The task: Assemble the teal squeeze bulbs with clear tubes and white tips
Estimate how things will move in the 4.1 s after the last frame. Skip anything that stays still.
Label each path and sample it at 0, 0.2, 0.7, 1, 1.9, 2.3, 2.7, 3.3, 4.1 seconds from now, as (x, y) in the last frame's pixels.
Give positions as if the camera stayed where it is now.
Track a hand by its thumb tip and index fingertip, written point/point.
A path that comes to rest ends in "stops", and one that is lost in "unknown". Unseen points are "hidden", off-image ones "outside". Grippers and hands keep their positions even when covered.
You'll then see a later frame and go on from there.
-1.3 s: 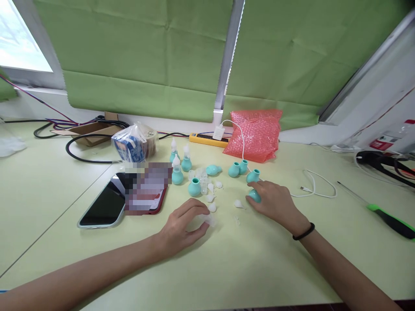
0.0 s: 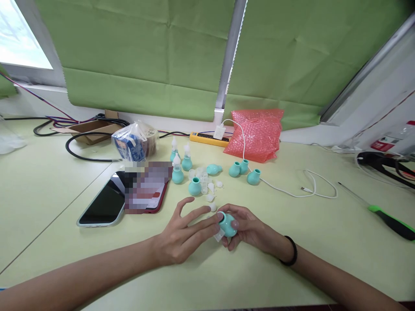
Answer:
teal squeeze bulb: (228, 225) (228, 227) (228, 228) (232, 220) (238, 225) stops
clear plastic tube: (218, 232) (215, 231) (209, 224) (207, 220) (214, 226) (214, 227) (213, 225) (214, 227) (217, 224)
left hand: (205, 233)/(218, 231) (204, 231)/(218, 228) (210, 226)/(214, 216) (207, 227)/(214, 217) (212, 234)/(215, 218) (211, 236)/(215, 222) (211, 231)/(212, 220) (211, 235)/(216, 222) (212, 236)/(216, 213)
right hand: (231, 226)/(221, 216) (232, 229)/(221, 220) (230, 233)/(222, 222) (230, 225)/(225, 217) (223, 237)/(222, 221) (222, 240)/(223, 224) (223, 238)/(223, 224) (222, 235)/(222, 227) (222, 233)/(224, 225)

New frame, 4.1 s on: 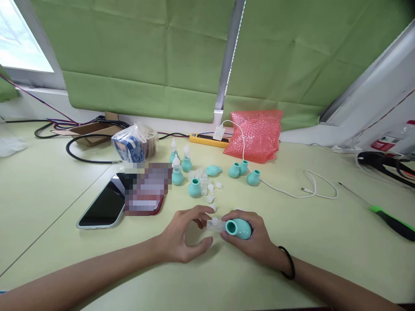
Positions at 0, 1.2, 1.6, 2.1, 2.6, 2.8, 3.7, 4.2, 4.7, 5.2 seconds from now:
teal squeeze bulb: (239, 228) (237, 236) (238, 232) (235, 229) (233, 232) (233, 233) (233, 232) (206, 228) (191, 215) (193, 217)
clear plastic tube: (216, 225) (214, 231) (211, 223) (216, 227) (216, 231) (216, 233) (215, 235) (206, 220) (202, 206) (205, 208)
left hand: (211, 238)/(215, 214) (217, 243)/(221, 230) (214, 228)/(215, 227) (216, 229)/(214, 233) (214, 238)/(214, 233) (214, 239)/(215, 233) (218, 245)/(223, 232) (211, 229)/(212, 219) (204, 211)/(207, 208) (208, 214)/(209, 210)
right hand: (221, 234)/(224, 226) (227, 235)/(221, 229) (228, 231)/(223, 224) (229, 230)/(227, 229) (228, 229)/(226, 231) (229, 233)/(225, 233) (223, 244)/(222, 238) (223, 237)/(219, 215) (223, 214)/(218, 194) (224, 216)/(212, 201)

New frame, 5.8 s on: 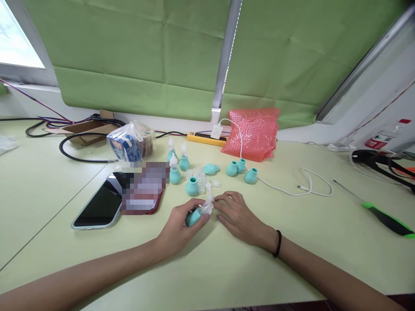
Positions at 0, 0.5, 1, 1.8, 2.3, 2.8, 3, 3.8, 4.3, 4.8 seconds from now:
teal squeeze bulb: (193, 218) (197, 222) (198, 222) (197, 230) (198, 234) (198, 239) (198, 240) (198, 235) (196, 229) (199, 238)
clear plastic tube: (206, 208) (211, 214) (212, 215) (211, 224) (211, 227) (211, 231) (211, 232) (212, 228) (210, 224) (211, 232)
white cone tip: (209, 198) (213, 200) (221, 210) (221, 220) (220, 223) (219, 228) (219, 228) (221, 225) (220, 219) (220, 226)
left hand: (208, 214)/(208, 207) (211, 220)/(213, 212) (211, 222)/(214, 215) (213, 229)/(215, 223) (212, 232)/(215, 224) (212, 237)/(215, 227) (211, 238)/(215, 227) (214, 235)/(217, 225) (213, 234)/(216, 231) (213, 241)/(219, 232)
right hand: (220, 215)/(210, 205) (222, 210)/(212, 205) (230, 216)/(228, 216) (224, 224)/(223, 220) (221, 230)/(221, 228) (222, 236)/(223, 234) (221, 241)/(223, 233) (220, 231)/(218, 223) (221, 222)/(214, 221) (221, 228)/(221, 236)

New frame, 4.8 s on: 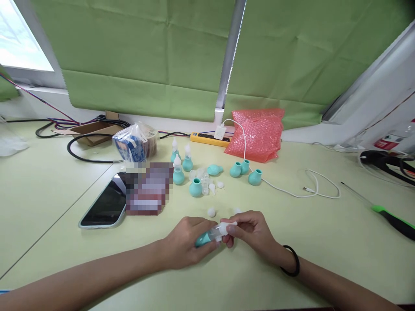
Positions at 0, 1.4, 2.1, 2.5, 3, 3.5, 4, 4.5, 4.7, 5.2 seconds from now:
teal squeeze bulb: (203, 239) (250, 194) stops
clear plastic tube: (215, 233) (256, 185) stops
white cone tip: (225, 228) (260, 179) stops
clear plastic tube: hidden (205, 187) (205, 187) (210, 194) (211, 215) (208, 217) (205, 219) (210, 220) stops
small white valve cap: (220, 184) (220, 184) hidden hidden hidden (227, 210) (229, 209) (227, 212) (223, 213) (211, 219)
left hand: (218, 243)/(223, 234) (208, 234)/(220, 214) (206, 225)/(218, 214) (198, 204)/(203, 204) (207, 227)/(219, 218) (208, 228)/(218, 220) (205, 223)/(208, 215) (205, 227)/(215, 225) (206, 228)/(210, 222) (207, 228)/(209, 222)
right hand: (226, 230)/(226, 238) (268, 177)/(274, 171) (214, 202)/(205, 185) (211, 199)/(205, 190) (220, 220)/(209, 208) (226, 212)/(219, 210) (224, 207)/(218, 203) (222, 210)/(217, 212) (219, 219)/(213, 218) (217, 224)/(212, 217)

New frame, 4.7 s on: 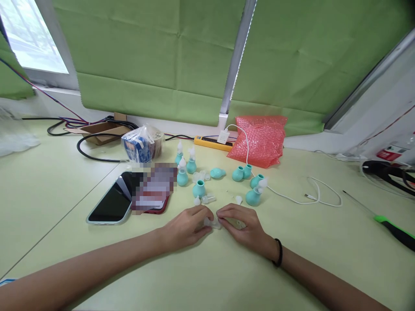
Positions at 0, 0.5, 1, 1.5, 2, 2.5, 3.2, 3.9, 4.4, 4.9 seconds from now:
small white valve cap: (227, 215) (215, 219) hidden hidden hidden hidden hidden hidden hidden hidden
left hand: (210, 229)/(213, 223) (210, 229)/(212, 223) (210, 227)/(211, 223) (212, 228)/(216, 221) (212, 227)/(217, 226) (211, 227)/(217, 224) (211, 228)/(217, 225) (210, 227)/(212, 220) (211, 226)/(212, 220) (202, 203)/(209, 191)
right hand: (222, 220)/(217, 219) (220, 225)/(216, 218) (222, 228)/(211, 227) (221, 224)/(214, 219) (219, 227)/(213, 223) (219, 226)/(214, 222) (219, 228)/(214, 225) (219, 230)/(211, 222) (218, 229)/(212, 224) (217, 231)/(211, 227)

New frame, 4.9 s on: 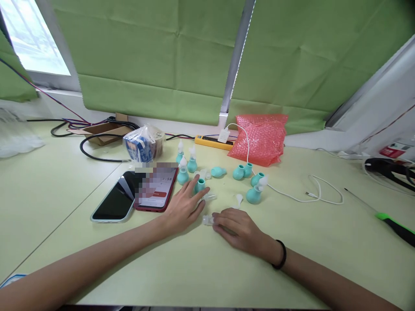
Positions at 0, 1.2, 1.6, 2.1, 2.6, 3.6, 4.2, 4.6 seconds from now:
teal squeeze bulb: (200, 186) (200, 221) (202, 224) (203, 225) (198, 224) (198, 219) (198, 224) (211, 212)
clear plastic tube: (208, 220) (218, 220) (218, 222) (219, 222) (216, 220) (215, 218) (214, 220) (221, 197)
white cone tip: (198, 199) (198, 199) (198, 199) (198, 199) (198, 199) (226, 217) (224, 220) (227, 186)
small white valve cap: hidden (221, 219) (219, 220) (217, 218) (214, 215) (214, 213) (213, 216) hidden
left hand: (203, 201)/(210, 190) (213, 228)/(213, 221) (215, 227)/(213, 218) (216, 228)/(217, 218) (211, 226)/(211, 216) (213, 224)/(214, 219) (213, 228)/(216, 225) (207, 218)/(212, 198)
right hand: (218, 228)/(212, 225) (225, 227)/(220, 218) (221, 227)/(218, 219) (220, 226)/(217, 218) (198, 204)/(196, 194) (226, 224)/(220, 217) (224, 229)/(218, 222) (225, 186)/(225, 191)

